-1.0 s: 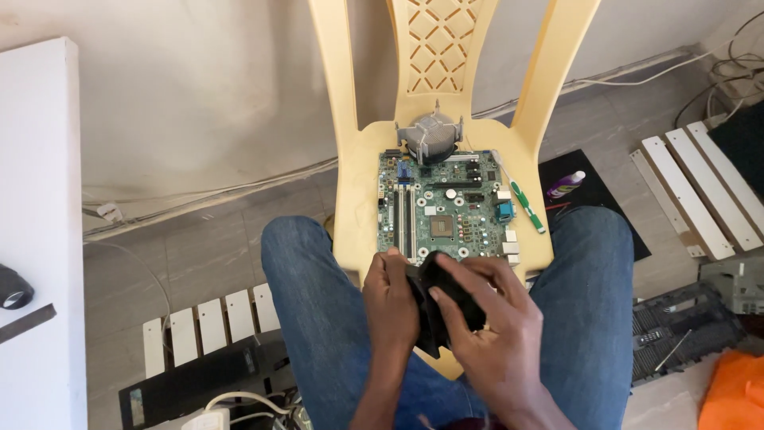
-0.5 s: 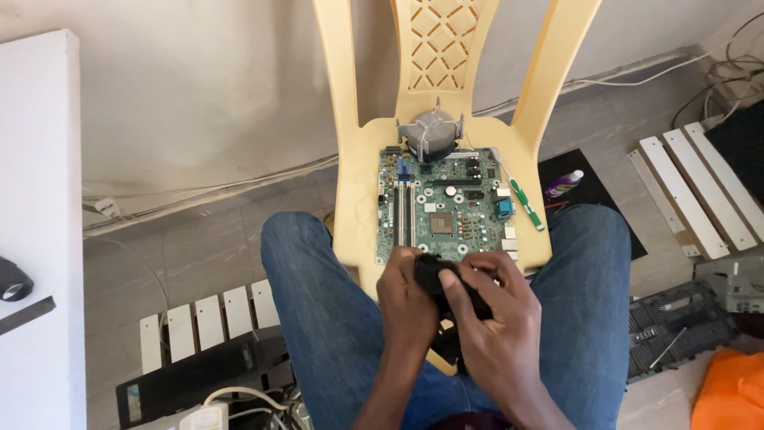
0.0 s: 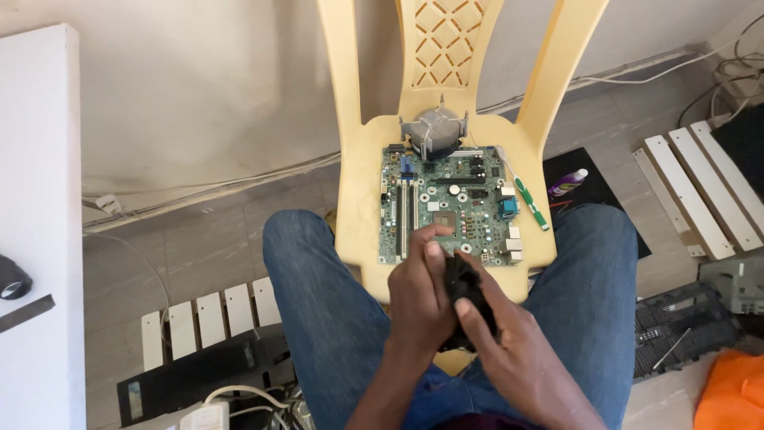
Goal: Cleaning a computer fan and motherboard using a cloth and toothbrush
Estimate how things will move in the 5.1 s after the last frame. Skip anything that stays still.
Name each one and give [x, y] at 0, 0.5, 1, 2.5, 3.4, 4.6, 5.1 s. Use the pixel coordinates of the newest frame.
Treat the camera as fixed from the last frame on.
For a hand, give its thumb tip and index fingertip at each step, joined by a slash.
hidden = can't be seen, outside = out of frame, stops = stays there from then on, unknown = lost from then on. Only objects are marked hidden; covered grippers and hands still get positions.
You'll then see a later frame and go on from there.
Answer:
black computer fan: [455, 299] [478, 231] [478, 242] [415, 204] [388, 220] [350, 218] [364, 223]
black cloth: [474, 301] [536, 237] [560, 228] [461, 258] [464, 306] [507, 252] [507, 258]
left hand: [438, 250]/[453, 235] [437, 250]/[439, 219] [470, 255]/[464, 228] [433, 234]/[407, 196] [397, 254]/[383, 231] [343, 247]/[341, 201] [347, 243]/[347, 218]
right hand: [462, 298]/[458, 252] [509, 225]/[511, 236] [570, 209]/[574, 205] [447, 265]/[448, 260] [442, 299]/[438, 294] [470, 254]/[484, 238] [492, 250]/[492, 232]

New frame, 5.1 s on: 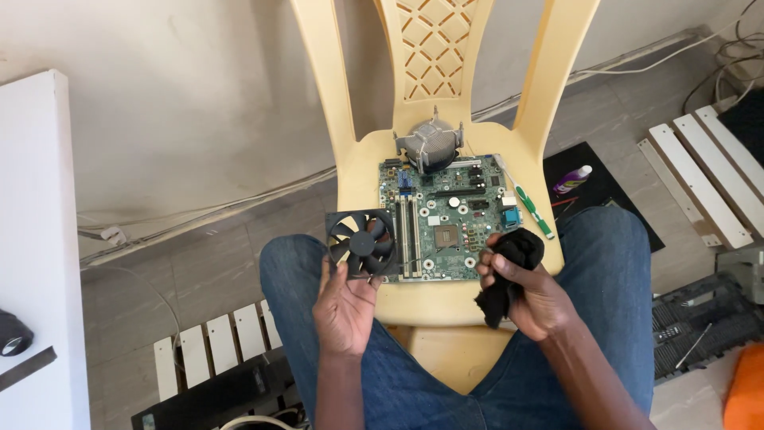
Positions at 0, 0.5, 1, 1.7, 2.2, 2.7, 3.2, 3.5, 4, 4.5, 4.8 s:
black computer fan: [361, 244] [381, 271] [380, 271] [372, 297] [362, 281] [437, 301] [469, 310] [465, 299] [396, 253] [360, 223] [345, 214]
black cloth: [510, 270] [509, 333] [464, 335] [450, 344] [459, 335] [481, 312] [519, 302] [513, 305] [434, 293] [426, 295] [507, 263]
left hand: [344, 266]/[343, 240] [373, 274]/[347, 223] [375, 289]/[385, 277] [426, 351]/[406, 321] [376, 313]/[376, 309] [405, 303]/[413, 312] [439, 298]/[438, 319] [419, 286]/[416, 291] [364, 240]/[363, 224] [336, 215]/[326, 203] [318, 203]/[314, 196]
right hand: [493, 263]/[492, 243] [481, 367]/[482, 337] [432, 331]/[438, 322] [424, 332]/[425, 329] [429, 343]/[435, 319] [441, 330]/[458, 272] [490, 317]/[490, 291] [483, 308]/[487, 283] [415, 268]/[416, 265] [401, 288]/[401, 274] [478, 260]/[497, 260]

